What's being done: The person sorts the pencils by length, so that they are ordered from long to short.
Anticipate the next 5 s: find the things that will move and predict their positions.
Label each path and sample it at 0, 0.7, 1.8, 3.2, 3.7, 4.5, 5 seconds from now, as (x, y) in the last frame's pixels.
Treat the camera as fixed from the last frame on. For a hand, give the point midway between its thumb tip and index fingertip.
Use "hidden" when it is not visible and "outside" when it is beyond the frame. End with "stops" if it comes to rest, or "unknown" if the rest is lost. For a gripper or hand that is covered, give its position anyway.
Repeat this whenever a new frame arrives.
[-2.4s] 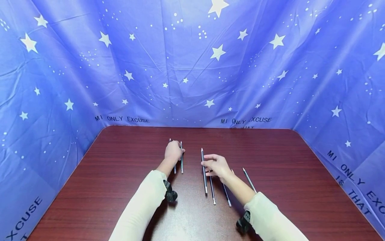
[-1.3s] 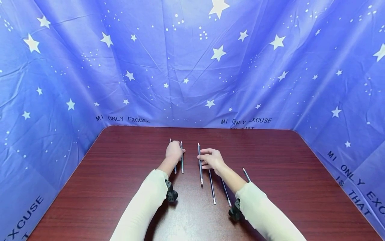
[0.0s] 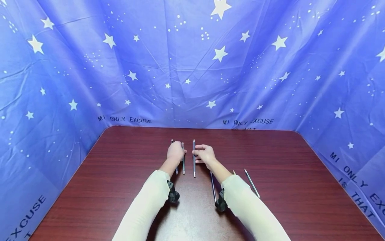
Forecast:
left hand: (187, 152) (187, 152) (187, 151) (188, 147) (196, 149) (206, 159) (209, 168)
right hand: (196, 150) (193, 148) (191, 150) (197, 148) (206, 149) (215, 157) (220, 163)

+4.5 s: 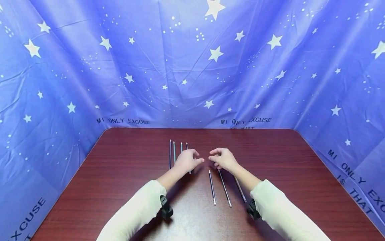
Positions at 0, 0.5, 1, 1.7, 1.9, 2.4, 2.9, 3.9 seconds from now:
left hand: (204, 159) (207, 167) (212, 175) (214, 178) (214, 179) (214, 180) (214, 179) (211, 173)
right hand: (213, 156) (218, 163) (221, 169) (223, 175) (223, 176) (223, 178) stops

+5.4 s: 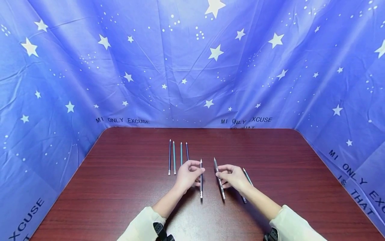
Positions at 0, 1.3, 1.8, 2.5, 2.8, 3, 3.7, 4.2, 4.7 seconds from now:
shorter dark blue pencil: (201, 179) (197, 177) (196, 178) (195, 177) (195, 177) (195, 177) (191, 176) stops
black striped pencil: (220, 178) (214, 171) (209, 165) (200, 157) (197, 155) stops
left hand: (205, 168) (201, 166) (200, 166) (199, 166) (198, 166) (198, 166) (195, 164) stops
right hand: (220, 173) (215, 165) (210, 160) (201, 152) (198, 151) (197, 150) (197, 151) stops

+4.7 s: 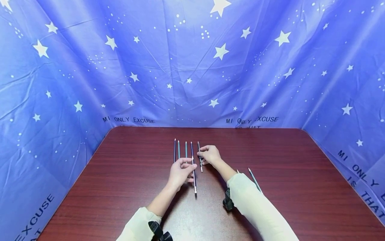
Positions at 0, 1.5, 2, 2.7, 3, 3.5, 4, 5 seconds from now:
shorter dark blue pencil: (194, 175) (196, 176) (193, 175) (194, 176) (196, 177) (197, 174) (198, 169) (208, 154)
left hand: (197, 164) (197, 163) (197, 163) (199, 164) (200, 163) (201, 163) (204, 158) (211, 145)
right hand: (201, 153) (201, 153) (207, 150) (223, 152) (231, 155) (247, 163) (255, 173) (254, 175)

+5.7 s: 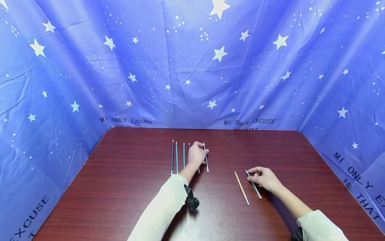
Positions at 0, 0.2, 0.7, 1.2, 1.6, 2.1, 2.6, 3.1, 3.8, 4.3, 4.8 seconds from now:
orange pencil: (242, 188) (242, 188) (242, 188) (242, 188) (242, 188) (242, 188) (242, 188) (242, 188) (242, 189) (239, 187) (232, 185)
left hand: (209, 149) (209, 149) (209, 149) (209, 150) (209, 151) (215, 151) (227, 161) (239, 175) (243, 181) (242, 181) (237, 180)

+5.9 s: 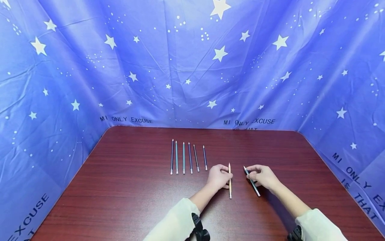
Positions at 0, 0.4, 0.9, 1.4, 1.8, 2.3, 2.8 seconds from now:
orange pencil: (230, 181) (228, 178) (226, 177) (225, 175) (223, 172) (219, 165) (216, 159)
short teal pencil: (251, 181) (249, 177) (246, 175) (245, 176) stops
left hand: (235, 175) (233, 172) (229, 169) (228, 168) (227, 164) (223, 158) (220, 153)
right hand: (250, 175) (249, 169) (245, 168) stops

